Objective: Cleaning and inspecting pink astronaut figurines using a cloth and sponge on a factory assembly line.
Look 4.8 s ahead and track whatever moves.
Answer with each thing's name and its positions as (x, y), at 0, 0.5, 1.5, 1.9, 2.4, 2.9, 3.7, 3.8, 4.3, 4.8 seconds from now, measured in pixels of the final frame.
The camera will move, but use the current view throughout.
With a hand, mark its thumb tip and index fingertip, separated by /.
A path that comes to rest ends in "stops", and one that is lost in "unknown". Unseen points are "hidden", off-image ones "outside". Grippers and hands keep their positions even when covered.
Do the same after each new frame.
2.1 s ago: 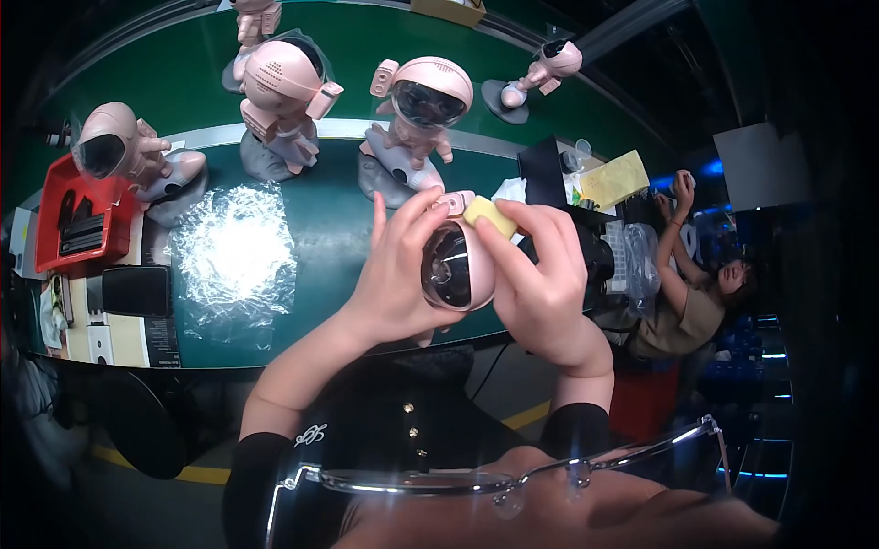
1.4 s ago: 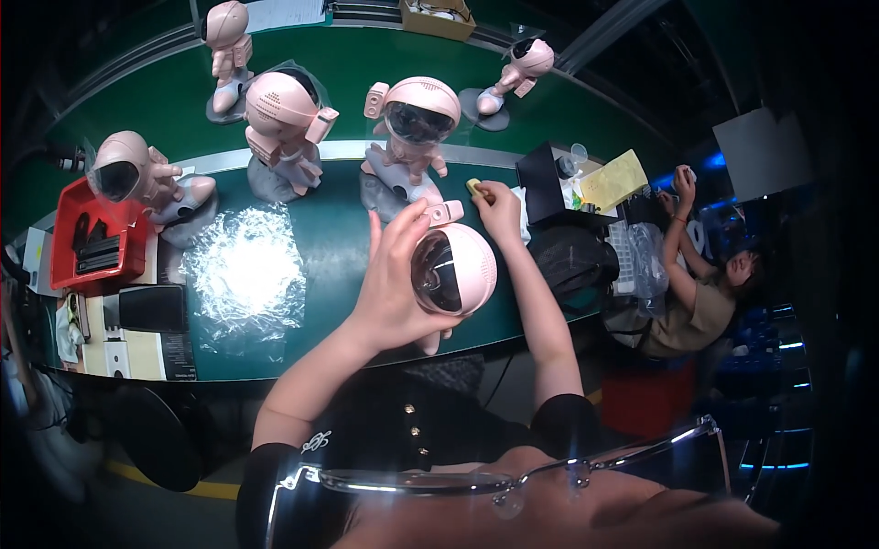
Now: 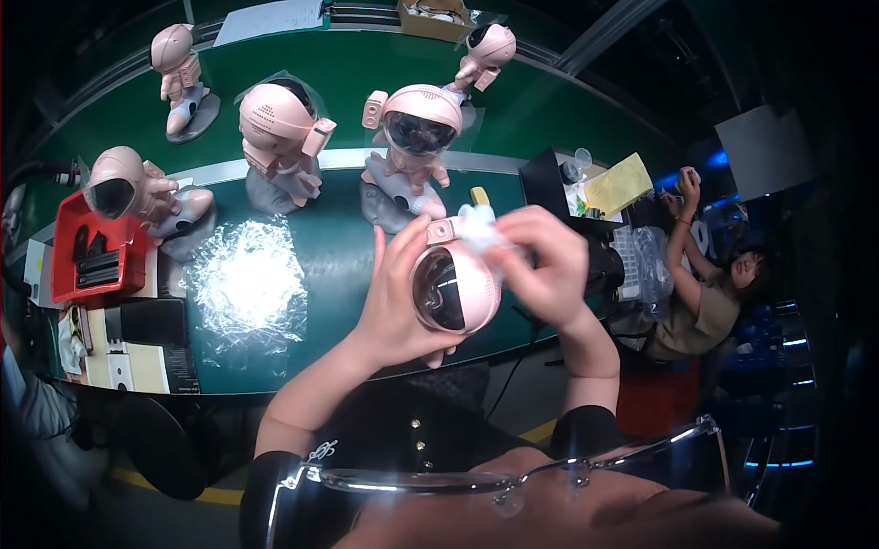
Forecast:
pink astronaut figurine: (450, 291) (447, 291) (468, 290) (463, 292) (450, 301) (458, 291) (430, 303) stops
pink astronaut figurine: (481, 62) (481, 62) (481, 62) (481, 62) (481, 62) (481, 62) (481, 62) (352, 40) (319, 28) hidden
white cloth: (478, 228) (496, 313) hidden hidden hidden hidden (493, 265) stops
left hand: (466, 331)/(427, 234) (460, 327)/(423, 230) (432, 340)/(401, 256) (426, 344)/(395, 263) (429, 340)/(394, 257) (425, 343)/(388, 261) (339, 32)/outside (346, 36)/outside (304, 19)/outside unknown
right hand: (491, 260)/(495, 251) (514, 330)/(504, 326) (525, 286)/(518, 225) (550, 267)/(503, 225) (462, 347)/(507, 246) (527, 302)/(528, 224) (431, 342)/(461, 258) (428, 343)/(456, 263) (430, 343)/(459, 258) (432, 332)/(464, 244)

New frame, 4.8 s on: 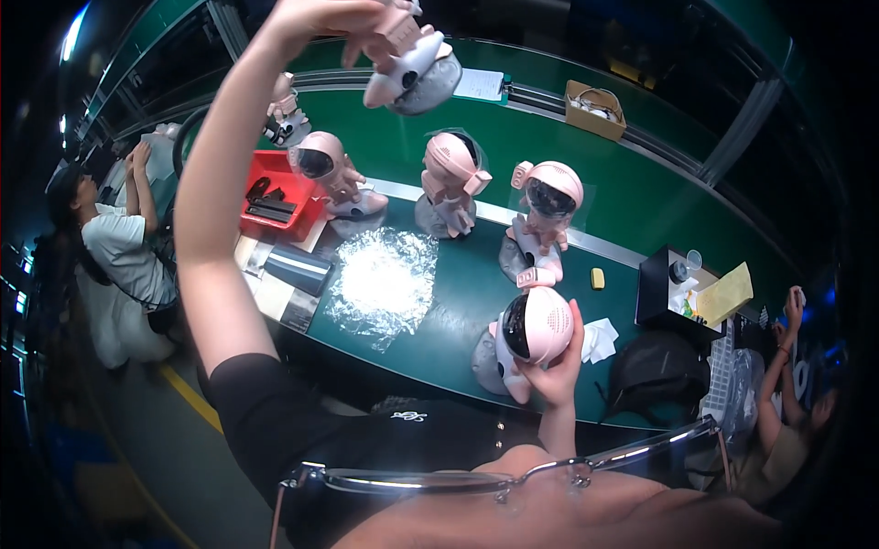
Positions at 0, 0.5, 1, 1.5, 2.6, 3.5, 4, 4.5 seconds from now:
pink astronaut figurine: (525, 340) (527, 334) (537, 334) (549, 322) (535, 310) (528, 303) (547, 308) (551, 305)
pink astronaut figurine: (401, 48) (329, 231) (359, 256) stops
white cloth: (597, 340) (597, 340) (597, 340) (597, 340) (597, 340) (514, 402) (507, 322) (491, 317)
left hand: (364, 0)/outside (308, 212)/(307, 143) (375, 252)/(350, 186) (359, 258)/(316, 218) (487, 363)/(483, 320) (487, 381)/(497, 364) (499, 375)/(502, 331) (528, 323)/(511, 279)
right hand: (515, 364)/(567, 300) (514, 359)/(562, 303) (520, 354)/(543, 327) (554, 336)/(575, 301) (531, 315)/(547, 290) (510, 388)/(510, 377) (539, 361)/(548, 340) (534, 359)/(543, 336)

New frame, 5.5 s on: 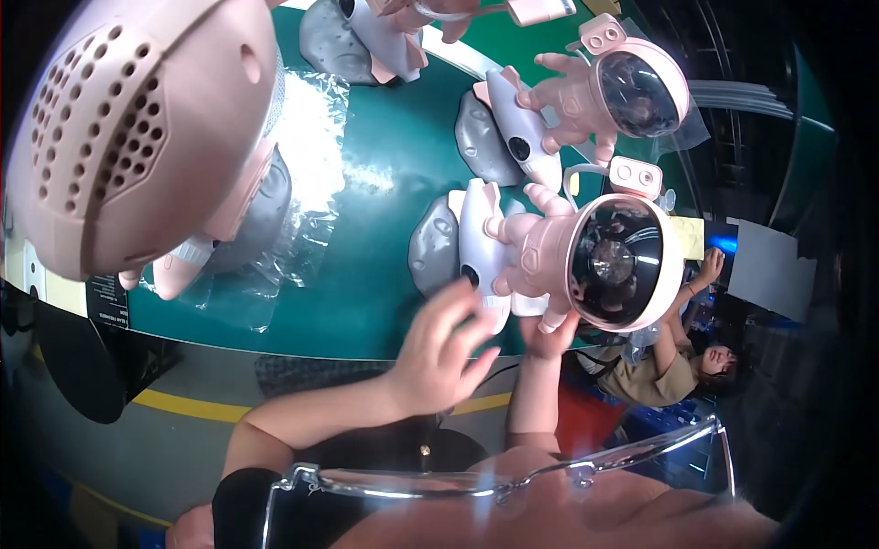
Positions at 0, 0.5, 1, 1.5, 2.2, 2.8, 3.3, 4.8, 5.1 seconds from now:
pink astronaut figurine: (547, 254) (519, 236) (506, 225) (502, 232) (457, 191) (481, 196) (470, 190) (530, 245) (519, 238)
white cloth: (526, 302) (477, 290) (433, 289) (515, 310) (511, 222) (565, 293) (578, 278) (523, 280) (498, 305)
left hand: (493, 351)/(493, 316) (494, 320)/(479, 226) (460, 319)/(466, 181) (405, 321)/(376, 175) (441, 282)/(436, 220) (474, 295)/(445, 205) (459, 263)/(455, 218) (572, 286)/(624, 268) (573, 290)/(617, 259)
right hand: (575, 295)/(558, 244) (496, 303)/(489, 280) (459, 312)/(455, 300) (534, 315)/(544, 313) (464, 251)/(485, 201) (536, 304)/(556, 285) (564, 289)/(577, 263) (518, 262)/(515, 250) (432, 288)/(450, 261)

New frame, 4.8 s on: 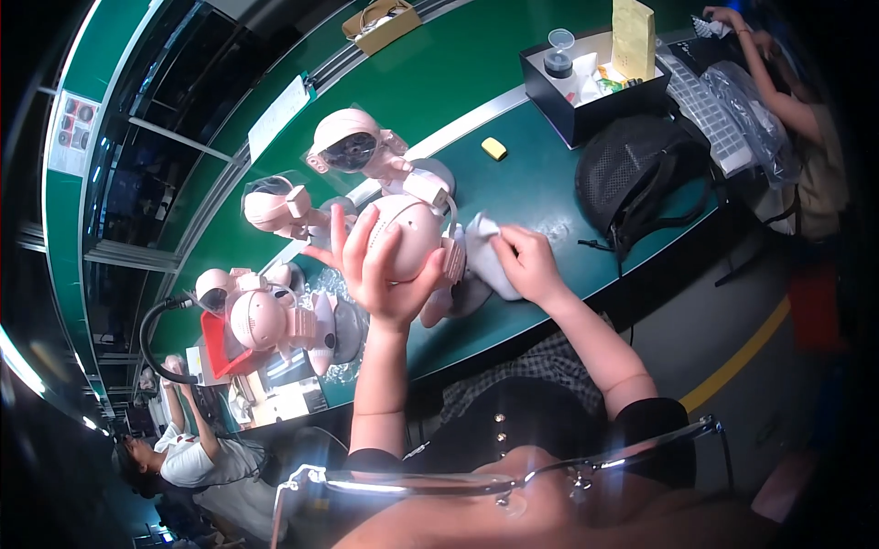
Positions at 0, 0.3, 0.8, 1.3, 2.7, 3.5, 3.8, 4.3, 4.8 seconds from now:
pink astronaut figurine: (419, 250) (420, 250) (426, 249) (478, 188) (352, 94) stops
pink astronaut figurine: (378, 158) (378, 158) (378, 158) (378, 158) (389, 164) (389, 229) (361, 220) (361, 220) (379, 217)
white cloth: (488, 255) (507, 282) (544, 188) (544, 188) (544, 188) (544, 188) (544, 188) (569, 188) (493, 225)
clear plastic film: (346, 152) (346, 152) (346, 152) (346, 152) (346, 152) (356, 204) (321, 250) (359, 295) hidden
left hand: (445, 247)/(406, 223) (444, 249)/(396, 226) (385, 314)/(346, 281) (408, 301)/(387, 281) (409, 287)/(394, 271) (323, 232)/(337, 203) (296, 287)/(289, 250) (420, 323)/(374, 295) (439, 272)/(408, 253)
right hand: (494, 243)/(490, 237) (476, 303)/(470, 280) (484, 289)/(487, 235) (507, 202)/(510, 159) (431, 178)/(423, 134) (444, 269)/(448, 228) (505, 200)/(501, 181) (570, 199)/(578, 185) (462, 244)/(444, 231)

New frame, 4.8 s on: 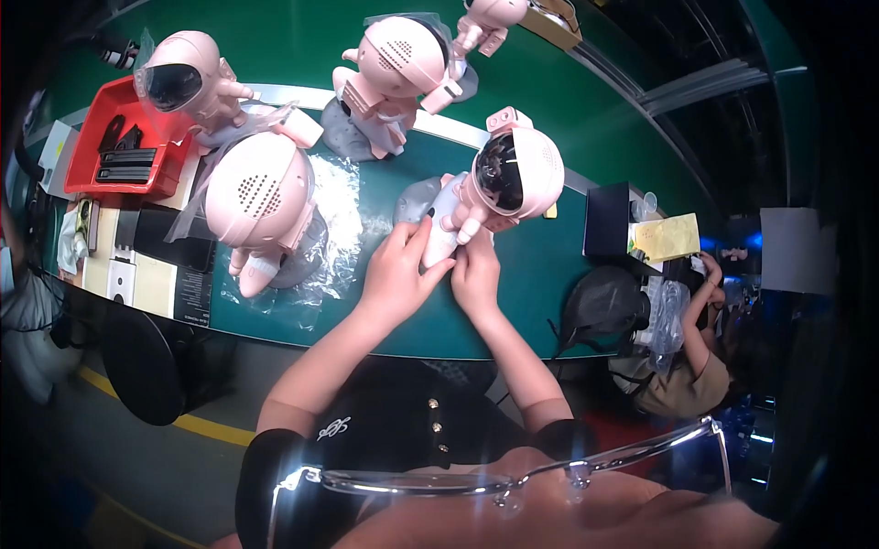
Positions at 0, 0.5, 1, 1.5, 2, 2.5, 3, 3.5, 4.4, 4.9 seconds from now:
pink astronaut figurine: (483, 195) (484, 201) (485, 192) (479, 170) (485, 178) (489, 180) (499, 183) (481, 174) (461, 217) (446, 207)
white cloth: (512, 262) (436, 248) (443, 255) (449, 262) (421, 180) (430, 204) (423, 260) (446, 229) (517, 272) (506, 256)
left hand: (447, 265)/(427, 221) (435, 267)/(429, 229) (448, 262)/(438, 224) (447, 266)/(455, 246) (467, 218)/(441, 170) (443, 270)/(433, 219) (417, 292)/(428, 267) (423, 273)/(422, 249) (416, 269)/(429, 221) (412, 262)/(423, 232)
right hand: (462, 246)/(458, 223) (446, 272)/(441, 244) (491, 224)/(475, 199) (451, 284)/(451, 262) (456, 254)/(475, 215) (450, 254)/(478, 212) (460, 284)/(489, 248) (449, 253)/(444, 232) (513, 273)/(530, 257) (507, 248)/(503, 231)

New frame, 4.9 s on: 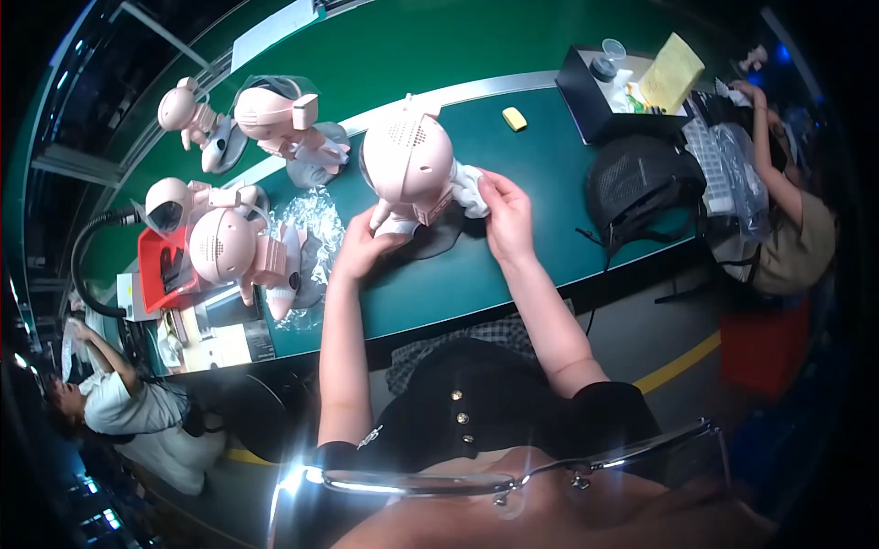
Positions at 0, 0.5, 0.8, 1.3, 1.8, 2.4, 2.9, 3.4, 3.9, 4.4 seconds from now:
pink astronaut figurine: (412, 178) (407, 175) (408, 176) (401, 185) (396, 181) (422, 199) (425, 189) (434, 173) stops
small yellow sponge: (514, 119) (514, 119) (514, 119) (514, 119) (514, 119) (514, 119) (514, 119) (516, 95) (475, 157) (467, 161)
white cloth: (468, 189) (431, 208) (454, 213) (405, 108) (448, 191) (512, 197) (516, 207) stops
left hand: (402, 238)/(405, 209) (398, 237)/(401, 211) (399, 236)/(401, 210) (398, 241)/(400, 216) (395, 237)/(397, 214) (411, 253)/(409, 225) (387, 233)/(349, 190) (416, 214)/(422, 196) (447, 202)/(433, 186) (441, 204)/(436, 190)
right hand: (477, 181)/(467, 169) (433, 249)/(426, 233) (458, 227)/(458, 218) (434, 124)/(422, 109) (449, 188)/(436, 181) (521, 200)/(518, 198) (519, 155)/(543, 134) (523, 101)/(518, 84) (470, 171)/(476, 142) (464, 178)/(463, 152)

